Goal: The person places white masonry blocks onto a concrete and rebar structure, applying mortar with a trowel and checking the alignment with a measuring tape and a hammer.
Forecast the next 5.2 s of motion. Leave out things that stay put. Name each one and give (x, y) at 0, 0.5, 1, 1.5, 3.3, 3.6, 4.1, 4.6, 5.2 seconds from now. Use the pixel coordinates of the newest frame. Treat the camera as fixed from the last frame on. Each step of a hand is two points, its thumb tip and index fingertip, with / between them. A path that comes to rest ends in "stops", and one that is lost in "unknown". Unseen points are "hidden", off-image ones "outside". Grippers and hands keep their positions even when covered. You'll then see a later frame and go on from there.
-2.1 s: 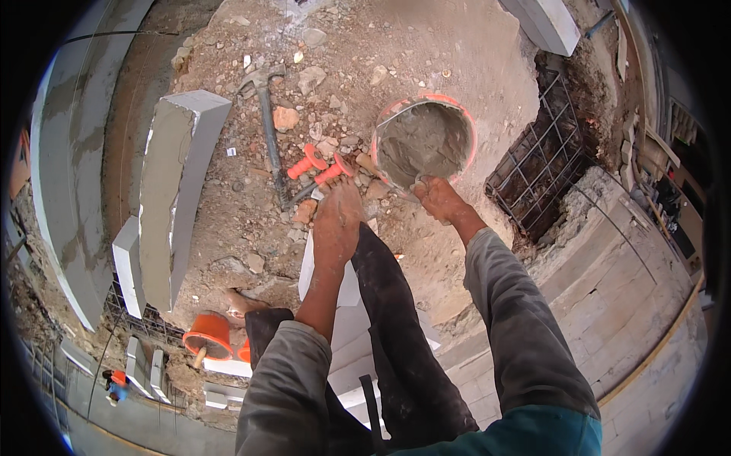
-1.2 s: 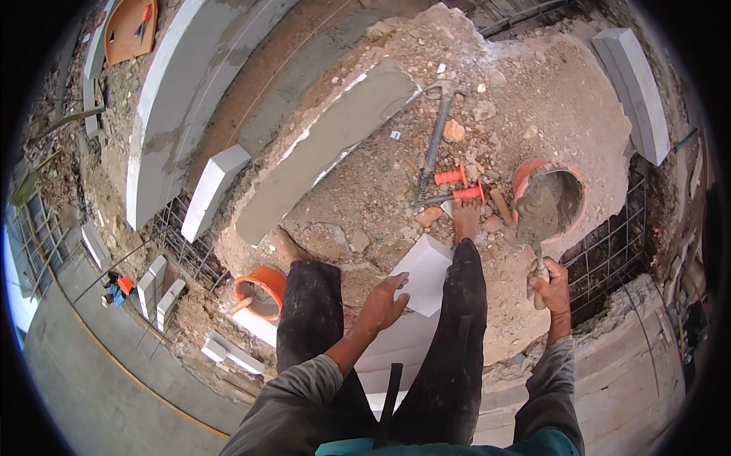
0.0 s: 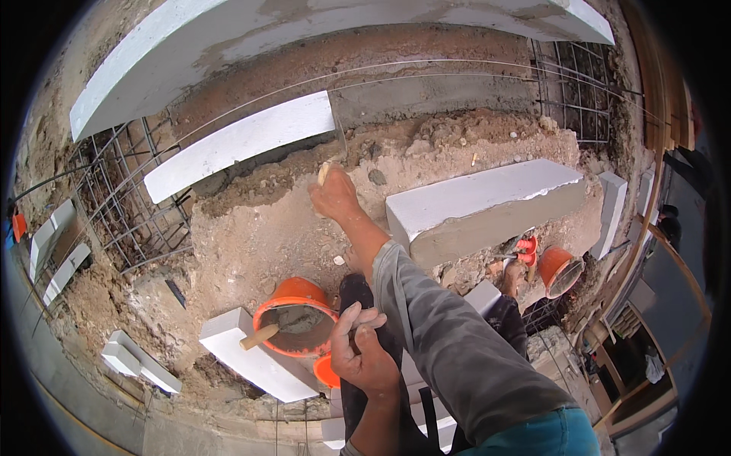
wooden-handled mortar trowel: (339, 150) (343, 128) (347, 151) (327, 138) (344, 191) (346, 148) (335, 130) (330, 128) (337, 128)
left hand: (358, 330)/(353, 304) (350, 352)/(346, 328) (361, 337)/(356, 313) (360, 345)/(356, 320) (368, 334)/(365, 313) (371, 337)/(369, 315) (364, 342)/(363, 321) (360, 343)/(356, 325) (362, 348)/(358, 329)
right hand: (317, 182)/(334, 168) (337, 144)/(349, 134) (329, 179)/(342, 160) (310, 171)/(330, 147) (331, 219)/(331, 217) (339, 182)/(352, 166) (322, 161)/(340, 142) (324, 152)/(338, 137) (320, 170)/(341, 146)

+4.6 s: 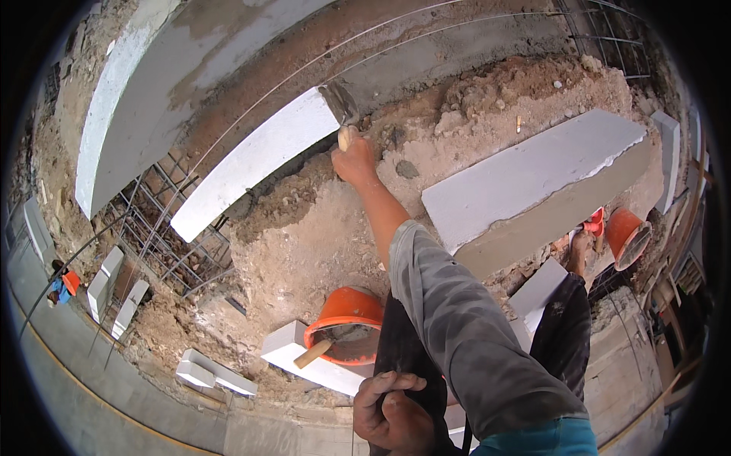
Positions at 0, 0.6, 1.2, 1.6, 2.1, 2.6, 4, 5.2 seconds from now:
wooden-handled mortar trowel: (345, 120) (352, 118) (415, 227) (645, 298) (630, 259) (630, 259) hidden hidden
large white masonry block: (539, 188) (539, 188) (539, 188) (539, 188) (539, 188) (539, 188) (570, 270) (538, 100)
left hand: (385, 395)/(381, 376) (388, 398)/(384, 379) (379, 378)/(374, 359) (431, 347)/(417, 327) (434, 330)/(423, 314) (361, 317)/(348, 302) (376, 367)/(395, 335) (346, 176)/(355, 167)
right hand: (342, 151)/(355, 128) (343, 173)/(361, 139) (412, 305)/(430, 250) (629, 319)/(631, 307) (630, 309)/(636, 295) (623, 344)/(622, 332) unknown

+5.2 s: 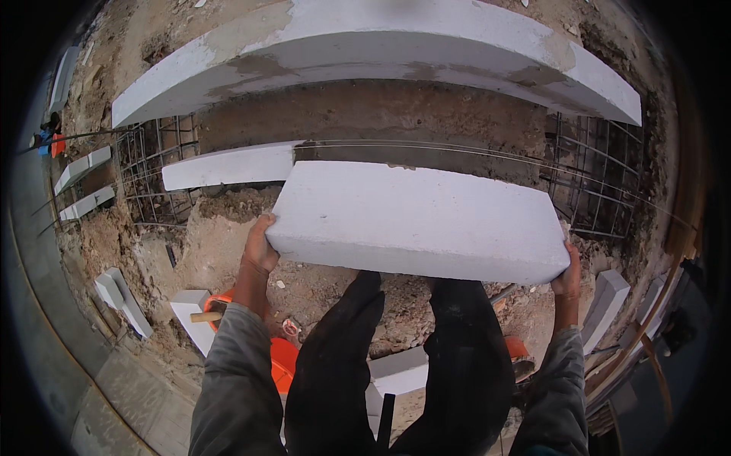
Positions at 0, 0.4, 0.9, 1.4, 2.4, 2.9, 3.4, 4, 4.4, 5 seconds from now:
large white masonry block: (417, 222) (420, 186) (416, 173) (416, 167) (411, 162) (405, 163) (401, 163) (401, 165) (401, 166) (409, 167)
left hand: (272, 214)/(284, 211) (304, 178)/(313, 179) (303, 160)/(313, 163) (303, 149)/(310, 156) (363, 175)/(381, 142) (353, 182)/(371, 147) (356, 187)/(370, 148) (359, 189)/(370, 149) (354, 187)/(365, 149) (351, 184)/(363, 149)
right hand: (568, 242)/(555, 237) (551, 190)/(540, 189) (535, 171)/(523, 173) (533, 162)/(521, 165) (529, 155)/(523, 164) (525, 161)/(519, 165) (525, 166)/(518, 173) (525, 162)/(520, 182) (518, 165)/(515, 183) (515, 170)/(510, 190)

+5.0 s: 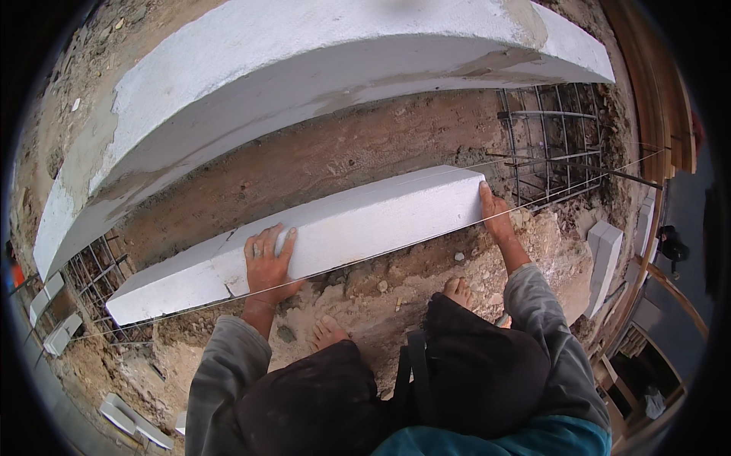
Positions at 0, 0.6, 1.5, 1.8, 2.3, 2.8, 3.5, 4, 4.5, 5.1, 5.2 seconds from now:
claw hammer: hidden hidden hidden hidden hidden hidden hidden (491, 306) (504, 311) (545, 298) (549, 271)
left hand: (297, 274)/(293, 231) (292, 277)/(287, 228) (298, 278)/(297, 225) (296, 276)/(295, 221) (299, 277)/(297, 224) (300, 275)/(296, 227) (293, 270)/(287, 221) (289, 267)/(281, 218) (290, 253)/(270, 216) (288, 256)/(231, 246) (289, 255)/(231, 247)
right hand: (483, 183)/(481, 203) (479, 179)/(479, 211) (454, 225)/(421, 183) (454, 223)/(421, 183) (455, 227)/(421, 182) (452, 229)/(419, 186) (474, 279)/(497, 255) (475, 332)/(483, 330) (470, 314)/(484, 307) (537, 310)/(535, 300) (545, 287)/(548, 272)

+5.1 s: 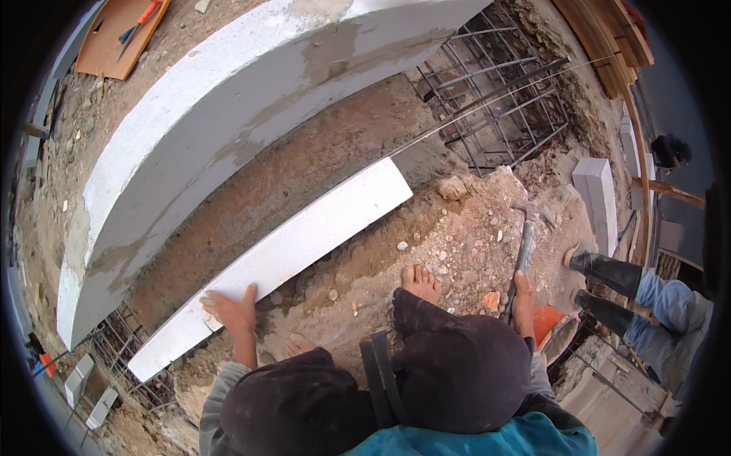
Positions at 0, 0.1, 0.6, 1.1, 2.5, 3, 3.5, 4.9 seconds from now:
claw hammer: (523, 258) (513, 226) (436, 193) (434, 196) (221, 306) (237, 298) (284, 281) (489, 269)
left hand: (253, 290)/(206, 293) (253, 290)/(207, 294) (256, 293)/(207, 297) (260, 293)/(209, 297) (276, 319)/(240, 308) (278, 323)/(241, 308) (278, 323)/(239, 307) (242, 306)/(208, 308)
right hand: (516, 274)/(514, 265) (512, 245)/(514, 229) (438, 196)/(437, 181) (435, 202)/(435, 189) (296, 288)/(264, 269) (301, 286)/(272, 269) (351, 271)/(331, 251) (477, 292)/(478, 283)

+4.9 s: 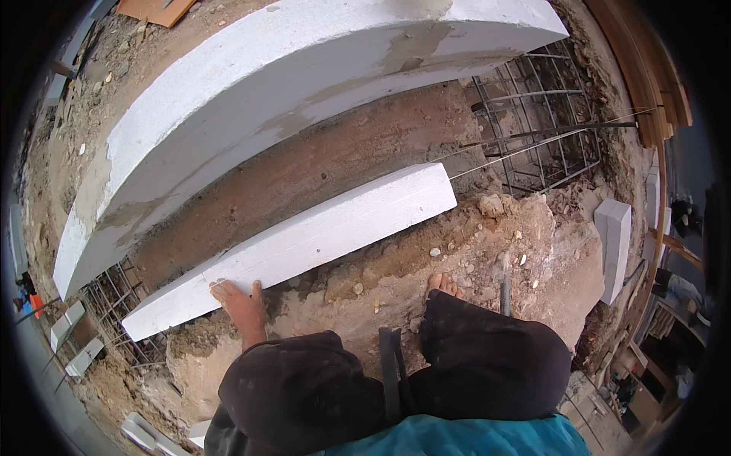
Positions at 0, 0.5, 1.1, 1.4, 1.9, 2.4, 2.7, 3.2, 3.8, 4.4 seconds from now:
tape measure: hidden (284, 441) (294, 427) (293, 420) (349, 321) (433, 275) (542, 285) (497, 336) (493, 337) (488, 249)
left hand: (255, 286)/(219, 282) (288, 329)/(275, 318) (311, 419)/(295, 426) (301, 406)/(291, 408) (352, 277)/(352, 248) (380, 251)/(379, 242) (430, 220)/(433, 205) (385, 26)/outside (248, 24)/(233, 8) (262, 31)/(237, 14)
right hand: (488, 310)/(491, 302) (485, 252)/(482, 244) (443, 220)/(431, 216) (431, 261)/(421, 248) (363, 285)/(349, 248) (401, 261)/(391, 241) (466, 296)/(459, 261) (482, 350)/(479, 334) (480, 346)/(476, 337) (467, 252)/(461, 248)

